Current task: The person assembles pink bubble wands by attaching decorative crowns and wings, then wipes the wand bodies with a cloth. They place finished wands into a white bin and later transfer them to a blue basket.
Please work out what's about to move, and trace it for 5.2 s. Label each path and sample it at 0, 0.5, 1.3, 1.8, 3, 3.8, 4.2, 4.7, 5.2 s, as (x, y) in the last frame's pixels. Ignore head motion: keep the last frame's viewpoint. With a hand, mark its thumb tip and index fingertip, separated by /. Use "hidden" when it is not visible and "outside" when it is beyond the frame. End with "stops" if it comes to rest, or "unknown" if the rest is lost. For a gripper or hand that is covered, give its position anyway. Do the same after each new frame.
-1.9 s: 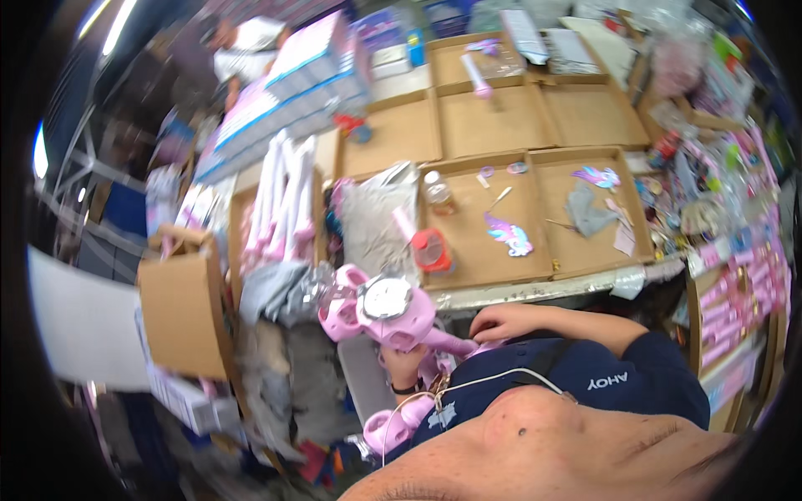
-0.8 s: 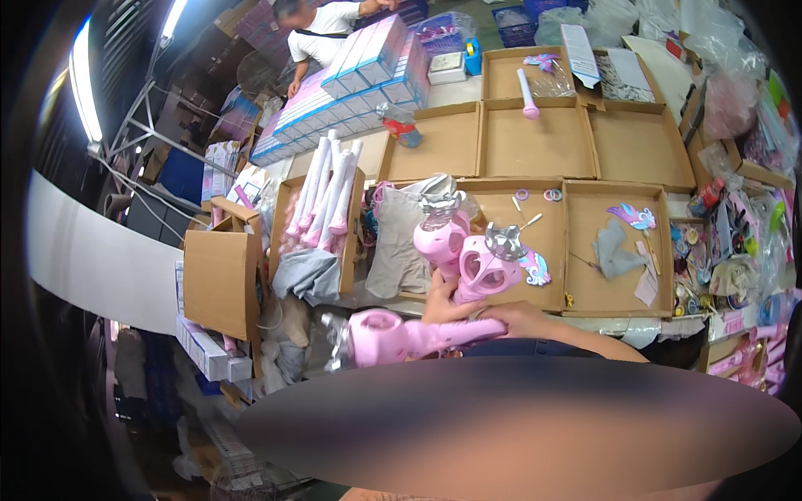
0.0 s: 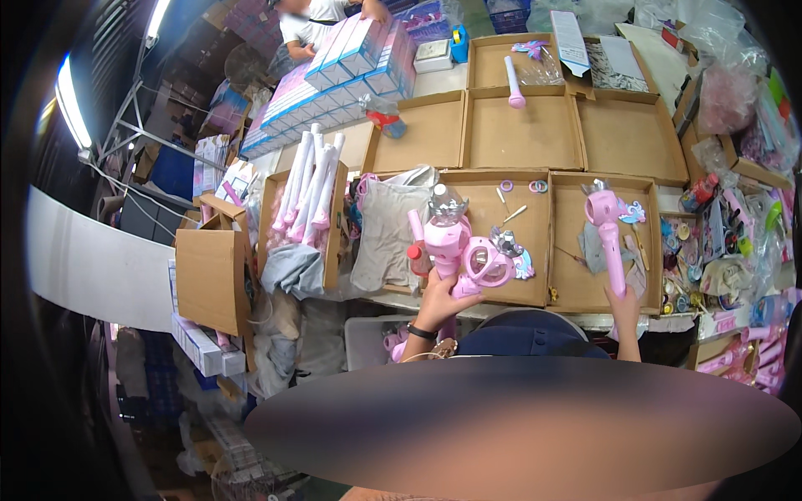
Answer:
pink bubble wand with silver crown: (609, 235) (611, 245) (610, 253) (610, 253) (610, 253) (610, 253) (610, 253) (610, 247) (545, 197)
pair of pink bubble wands: (457, 269) (467, 278) (479, 294) (496, 290) (507, 262) (374, 261) (384, 249) (394, 246) (396, 248)
left hand: (480, 301)/(466, 273) (484, 312)/(470, 286) (483, 338)/(491, 292) (486, 342)/(501, 301) (514, 304)/(505, 273) (404, 273)/(389, 251) (404, 246)/(393, 246) (396, 239)/(382, 235) (513, 215)/(539, 211)
right hand: (608, 288)/(620, 286) (615, 294)/(630, 287) (499, 292)/(489, 274) (509, 288)/(494, 277) (581, 292)/(584, 292) (588, 285)/(592, 286) (591, 290)/(594, 289) (617, 298)/(632, 284) (560, 277)/(573, 250)

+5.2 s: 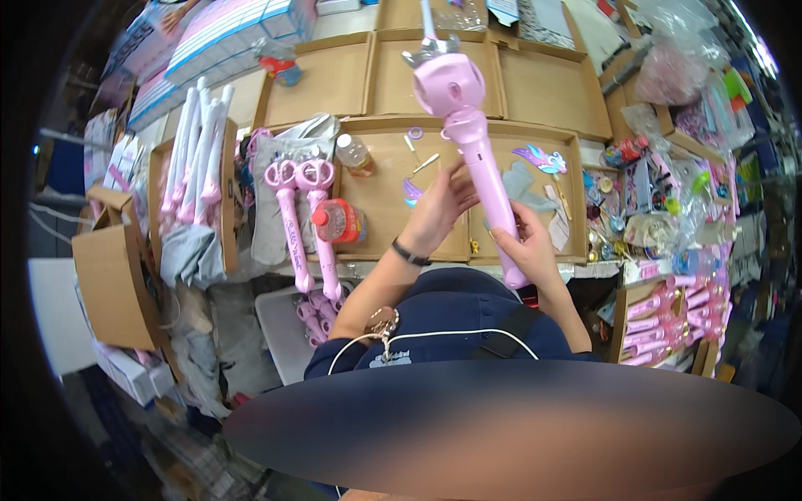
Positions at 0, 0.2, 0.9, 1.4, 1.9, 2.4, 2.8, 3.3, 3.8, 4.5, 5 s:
pink bubble wand with silver crown: (472, 148) (435, 150) (449, 152) (465, 172) (457, 183) (472, 187) (497, 191) (494, 203) (511, 211) (512, 196) (503, 195)
left hand: (441, 170)/(467, 164) (404, 146)/(449, 132) (451, 161)/(448, 150) (443, 167)/(464, 138) (377, 170)/(445, 135) (408, 181)/(451, 146) (496, 207)/(456, 148) (439, 175)/(458, 141) (417, 177)/(486, 146) (490, 203)/(443, 149) (473, 194)/(424, 151)
right hand: (494, 236)/(503, 205) (483, 271)/(489, 209) (487, 260)/(494, 217) (491, 276)/(492, 248) (496, 289)/(496, 258) (500, 277)/(509, 238) (506, 277)/(510, 253) (517, 266)/(525, 243) (549, 300)/(521, 291) (520, 284)/(510, 252) (513, 279)/(504, 247)

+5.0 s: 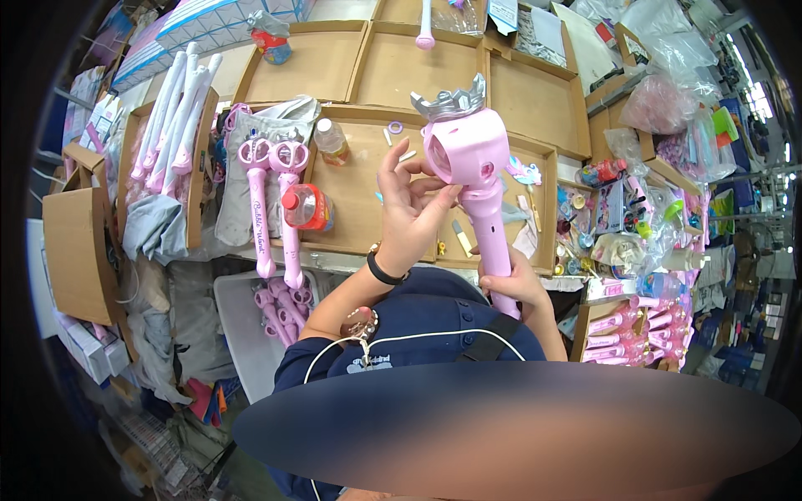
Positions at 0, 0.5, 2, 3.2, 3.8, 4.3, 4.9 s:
pink bubble wand with silver crown: (481, 198) (417, 144) (274, 170) (211, 349) (212, 287) (281, 197) (392, 147)
small grey wiping cloth: (514, 213) (514, 213) (493, 195) (357, 162) (316, 181) (333, 309) (402, 248)
plastic bottle with red cap and label: (307, 208) (307, 208) (307, 208) (333, 190) (319, 202) stops
left hand: (453, 192)/(407, 143) (357, 107)/(435, 98) (265, 196)/(300, 196) (219, 361)/(227, 348) (210, 301)/(225, 284) (270, 202)/(297, 196) (377, 141)/(402, 149)
right hand: (481, 284)/(474, 251) (478, 270)/(461, 209) (480, 220)/(487, 215) (349, 170)/(353, 160) (323, 189)/(318, 172) (367, 310)/(360, 300) (421, 254)/(423, 251)

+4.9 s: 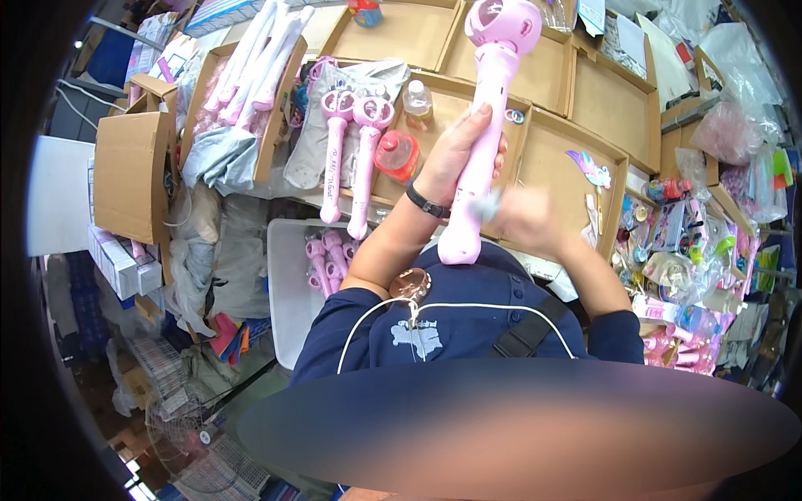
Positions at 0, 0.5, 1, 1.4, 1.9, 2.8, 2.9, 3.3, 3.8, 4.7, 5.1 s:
pink bubble wand with silver crown: (489, 113) (468, 120) (471, 118) (487, 117) (486, 112) (509, 122) (511, 123) (512, 127) (511, 131) (505, 122) (491, 118)
small grey wiping cloth: (486, 207) (492, 237) (537, 243) (509, 243) (553, 214) (505, 228) (504, 226) (496, 239) (509, 241) (523, 243) (527, 237)
left hand: (477, 103)/(497, 117) (470, 99)/(479, 105) (468, 92)/(479, 103) (490, 97)/(496, 106) (498, 102)/(494, 99) (519, 133)/(506, 92) (522, 136)/(510, 95) (522, 130)/(508, 97) (513, 118)/(503, 92) (479, 100)/(524, 111) (467, 100)/(510, 102)
right hand: (499, 220)/(501, 217) (477, 267)/(477, 231) (500, 265)/(518, 246) (495, 253)/(507, 244) (543, 221)/(548, 190) (505, 254)/(509, 237) (506, 254)/(505, 239) (495, 283)/(492, 241) (494, 286)/(494, 239) (501, 282)/(514, 255) (518, 259)/(525, 251)

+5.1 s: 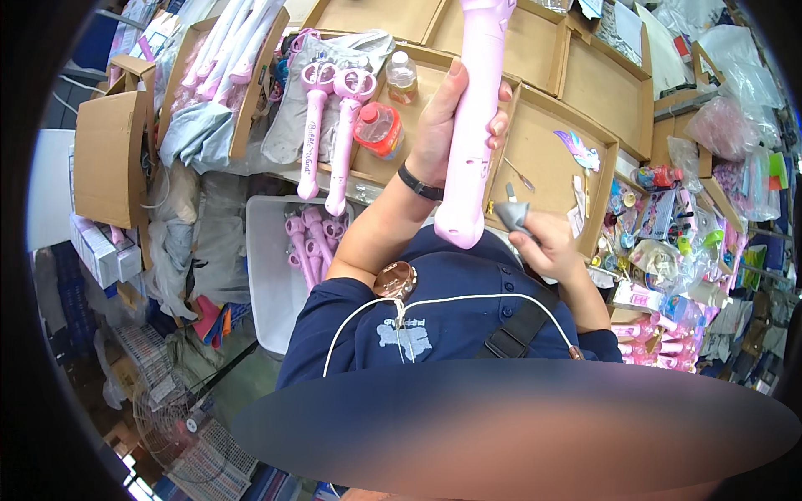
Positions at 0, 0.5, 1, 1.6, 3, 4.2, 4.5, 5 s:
pink bubble wand with silver crown: (479, 88) (478, 86) (475, 81) (485, 79) (492, 97) (536, 107) (543, 112) (552, 128)
small grey wiping cloth: (513, 217) (505, 239) (498, 240) (528, 234) (555, 217) (518, 150) (514, 163) (550, 136)
left hand: (452, 68)/(499, 73) (461, 66)/(490, 69) (473, 64)/(479, 58) (516, 102)/(473, 51) (475, 84)/(510, 89) (486, 110)/(514, 102) (500, 123)/(527, 116) (509, 133)/(535, 125)
right hand: (503, 240)/(511, 231) (503, 263)/(500, 246) (492, 266)/(499, 244) (499, 239)/(511, 232) (542, 214)/(556, 196) (517, 175)/(530, 165) (525, 172)/(534, 165) (541, 169)/(548, 164)

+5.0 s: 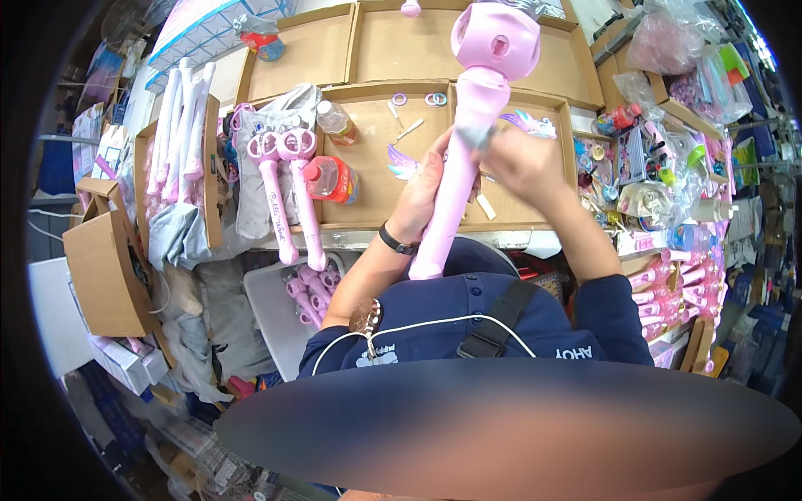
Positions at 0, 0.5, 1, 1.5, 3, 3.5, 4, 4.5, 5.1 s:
pink bubble wand with silver crown: (474, 125) (455, 126) (455, 120) (456, 118) (501, 148) (480, 177) (497, 197) (480, 184) (309, 167)
small grey wiping cloth: (475, 134) (496, 216) (495, 209) (440, 247) (509, 192) (481, 210) (483, 220) (471, 211) (522, 166)
left hand: (430, 150)/(459, 128) (414, 149)/(449, 127) (417, 143)/(448, 121) (424, 142)/(447, 121) (473, 201)/(434, 106) (476, 177)/(432, 119) (466, 198)/(462, 143) (471, 181)/(449, 143) (247, 175)/(292, 117)
right hand: (478, 169)/(482, 162) (504, 224)/(495, 237) (503, 217)/(483, 211) (454, 259)/(450, 247) (496, 168)/(493, 131) (487, 208)/(474, 171) (529, 198)/(472, 206) (507, 175)/(464, 201) (514, 171)/(526, 154)

